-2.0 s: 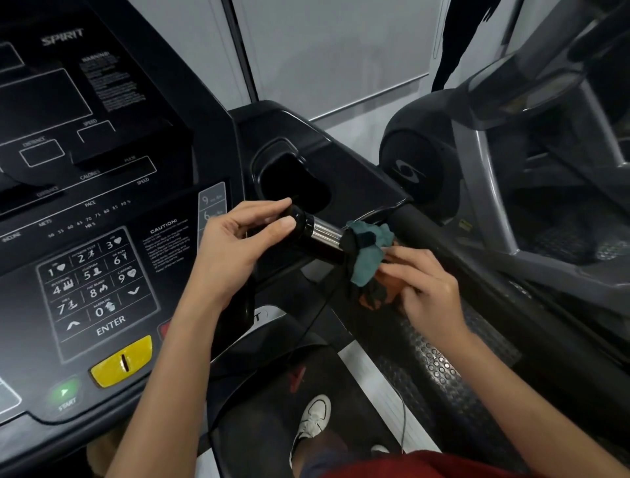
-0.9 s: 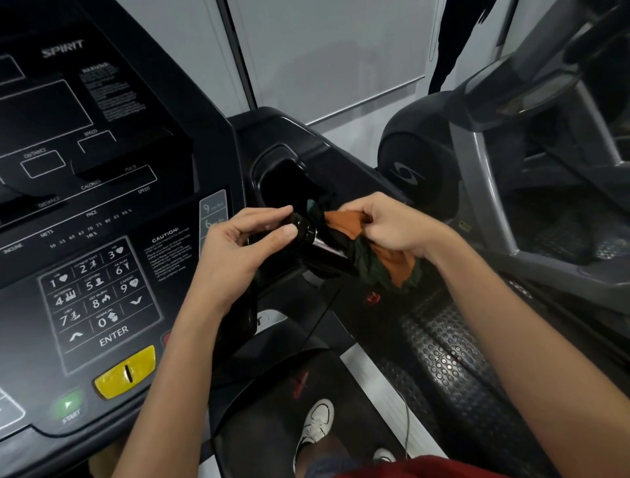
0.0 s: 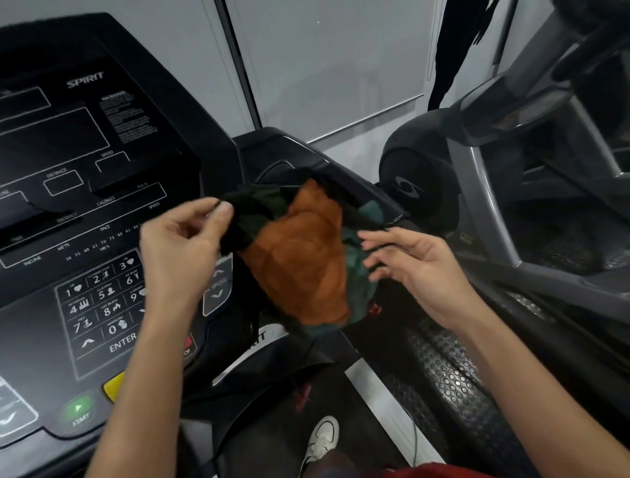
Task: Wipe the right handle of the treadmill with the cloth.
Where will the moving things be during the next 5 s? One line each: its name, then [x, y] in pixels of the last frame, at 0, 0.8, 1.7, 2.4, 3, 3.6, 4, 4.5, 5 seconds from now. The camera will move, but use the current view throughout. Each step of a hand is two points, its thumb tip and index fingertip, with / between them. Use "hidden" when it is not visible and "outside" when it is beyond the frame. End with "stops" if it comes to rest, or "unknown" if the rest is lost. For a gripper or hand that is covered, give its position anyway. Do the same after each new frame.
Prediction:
orange, teal and dark green cloth: [300, 256] [289, 258] [283, 253] [272, 264] [276, 275] [292, 246] [303, 254] [299, 246] [302, 251]
left hand: [229, 204]/[226, 195] [277, 257]/[275, 239] [292, 224]/[295, 227] [279, 238]/[283, 241] [273, 243]/[283, 255] [288, 217]/[297, 218] [301, 248]/[293, 225] [297, 213]/[303, 229] [293, 229]/[299, 228]
right hand: [375, 256]/[360, 236] [365, 290]/[364, 251] [364, 291]/[362, 255] [366, 292]/[363, 256] [366, 291]/[364, 256] stops

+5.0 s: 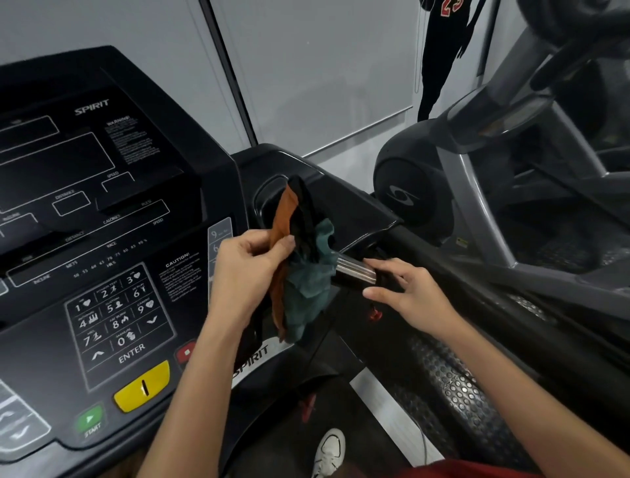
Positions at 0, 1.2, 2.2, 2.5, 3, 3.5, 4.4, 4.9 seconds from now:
orange, teal and dark green cloth: [301, 258] [319, 273] [336, 268] [381, 277] [380, 278] [419, 273] [446, 248] [467, 267]
left hand: [291, 237]/[297, 236] [325, 267]/[307, 254] [285, 259]/[287, 238] [299, 255]/[292, 234] [298, 255]/[291, 233] [344, 281]/[351, 257] [413, 261]/[391, 242] [419, 259]/[389, 238]
right hand: [361, 292]/[360, 257] [361, 274]/[348, 259] [322, 274]/[306, 235] [373, 275]/[360, 253] [377, 290]/[370, 257] [427, 254]/[425, 244] [424, 225]/[406, 236] [474, 271]/[445, 257]

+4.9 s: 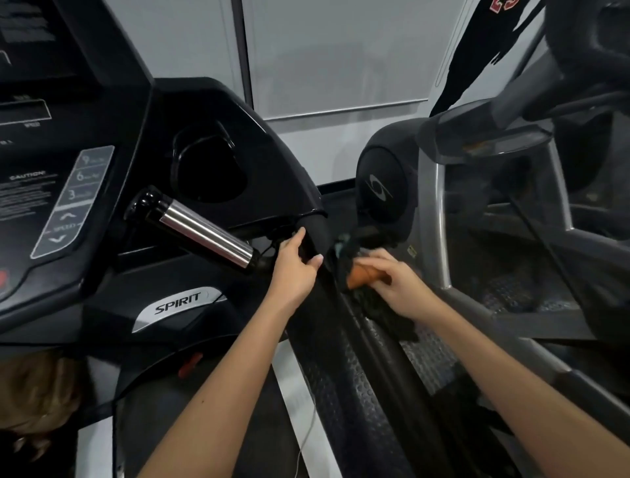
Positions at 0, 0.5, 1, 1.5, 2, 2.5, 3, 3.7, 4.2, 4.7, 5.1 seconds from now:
orange, teal and dark green cloth: [366, 278] [357, 279] [336, 249] [327, 235] [327, 237] [351, 256] [333, 224] [326, 223] [342, 228] [321, 230] [364, 281]
left hand: [321, 255]/[303, 224] [318, 258]/[303, 225] [318, 257]/[302, 225] [320, 258]/[310, 229] [320, 258]/[305, 225] [320, 258]/[303, 226] [322, 260]/[304, 228] [319, 260]/[307, 230] [321, 258]/[304, 226] [314, 263]/[311, 235] [320, 258]/[303, 226]
right hand: [372, 284]/[349, 262] [356, 286]/[344, 259] [344, 256]/[331, 236] [336, 239]/[321, 218] [338, 241]/[322, 222] [364, 267]/[342, 246] [331, 228]/[323, 223] [330, 226]/[319, 217] [333, 226]/[326, 220] [325, 241]/[317, 220] [382, 290]/[353, 277]

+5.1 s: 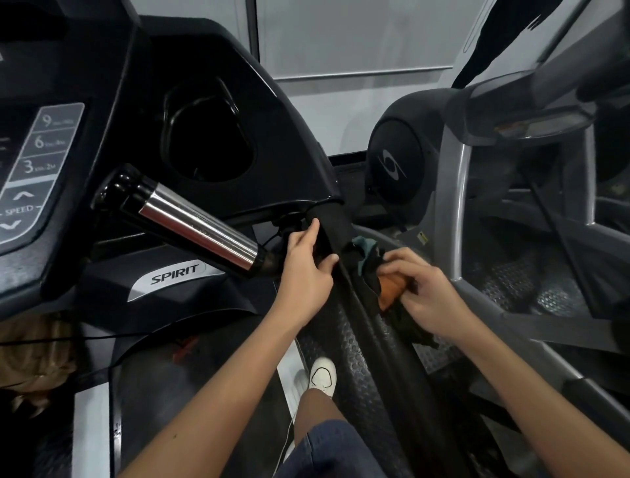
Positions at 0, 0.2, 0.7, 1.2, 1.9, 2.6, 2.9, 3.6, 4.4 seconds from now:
orange, teal and dark green cloth: [382, 284] [351, 232] [371, 269] [382, 274] [353, 238] [353, 245] [342, 237] [351, 253] [339, 253]
left hand: [334, 255]/[316, 215] [334, 253]/[316, 214] [332, 258]/[315, 215] [333, 257]/[316, 216] [332, 256]/[320, 220] [361, 256]/[348, 233] [329, 232]/[324, 199] [360, 247]/[336, 206] [322, 261]/[322, 233]
right hand: [402, 294]/[371, 279] [350, 246]/[341, 217] [382, 280]/[360, 254] [394, 289]/[370, 268] [351, 242]/[347, 223] [397, 251]/[385, 231] [371, 256]/[362, 231] [383, 236]/[379, 211] [371, 272]/[361, 251]

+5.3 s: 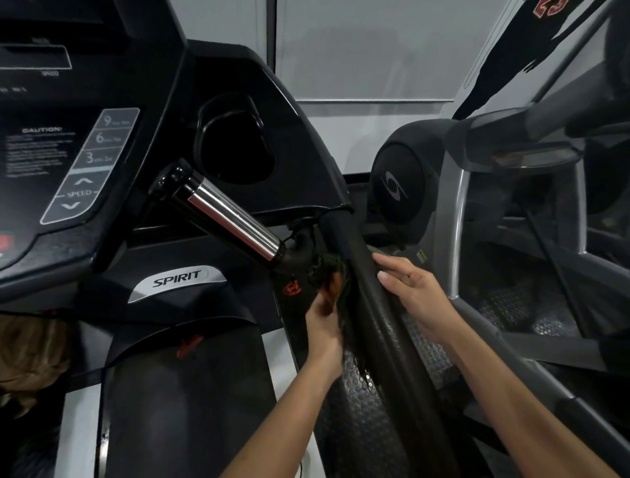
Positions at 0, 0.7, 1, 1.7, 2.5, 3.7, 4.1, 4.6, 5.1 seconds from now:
orange, teal and dark green cloth: [333, 286] [357, 257] [361, 276] [347, 261] [341, 228] [346, 279] [344, 232] [346, 257] [351, 252]
left hand: [342, 288]/[348, 282] [353, 254]/[328, 229] [349, 268]/[342, 247] [351, 268]/[340, 244] [338, 234]/[327, 215] [349, 280]/[346, 264] [346, 233]/[323, 215] [342, 253]/[337, 243] [344, 243]/[329, 214]

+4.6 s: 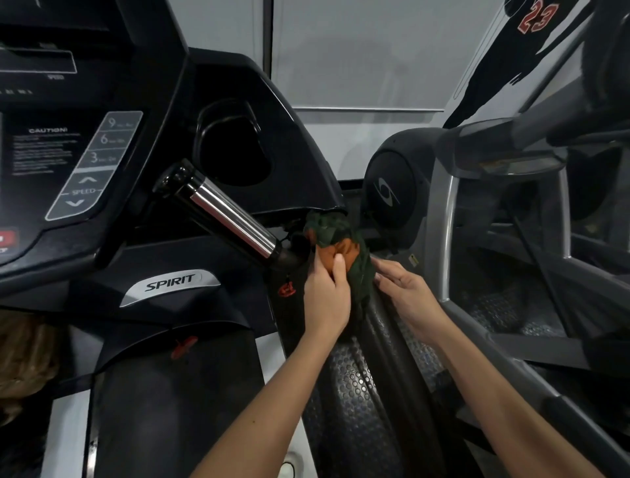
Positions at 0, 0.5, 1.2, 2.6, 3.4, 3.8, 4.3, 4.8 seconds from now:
orange, teal and dark green cloth: [340, 256] [345, 252] [350, 273] [356, 276] [345, 257] [350, 261] [357, 281] [385, 266]
left hand: [336, 252]/[332, 243] [338, 243]/[324, 216] [365, 267]/[330, 234] [368, 297]/[352, 241] [326, 269]/[327, 239] [339, 267]/[336, 241] [318, 265]/[328, 247] [348, 293]/[341, 261]
right hand: [371, 277]/[362, 257] [371, 275]/[362, 258] [370, 275]/[360, 263] [363, 286]/[354, 249] [348, 256]/[333, 241] [358, 270]/[345, 248] [355, 292]/[357, 253] [386, 278]/[379, 274]

